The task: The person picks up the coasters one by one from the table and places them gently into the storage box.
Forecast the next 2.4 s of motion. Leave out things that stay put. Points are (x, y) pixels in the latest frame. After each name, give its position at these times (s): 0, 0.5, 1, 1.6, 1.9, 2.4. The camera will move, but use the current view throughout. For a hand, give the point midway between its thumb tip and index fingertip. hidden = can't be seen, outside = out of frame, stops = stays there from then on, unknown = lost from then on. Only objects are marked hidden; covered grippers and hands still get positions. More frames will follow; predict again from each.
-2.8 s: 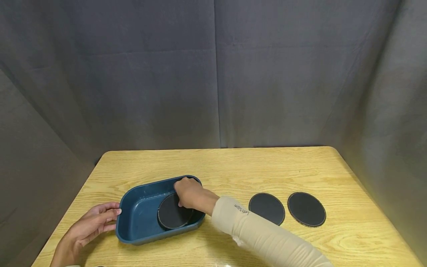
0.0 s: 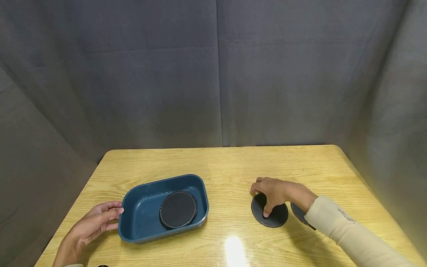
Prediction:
round black coaster: (270, 210) (270, 210) (271, 210) (274, 210) (273, 210) (260, 205)
right hand: (256, 202) (258, 204) (260, 203) (263, 195) (261, 194) (250, 188)

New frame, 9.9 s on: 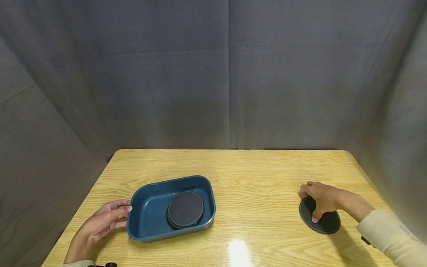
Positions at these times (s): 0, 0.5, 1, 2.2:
round black coaster: (320, 215) (322, 215) (324, 214) (272, 196)
right hand: (304, 206) (307, 203) (310, 197) (267, 181)

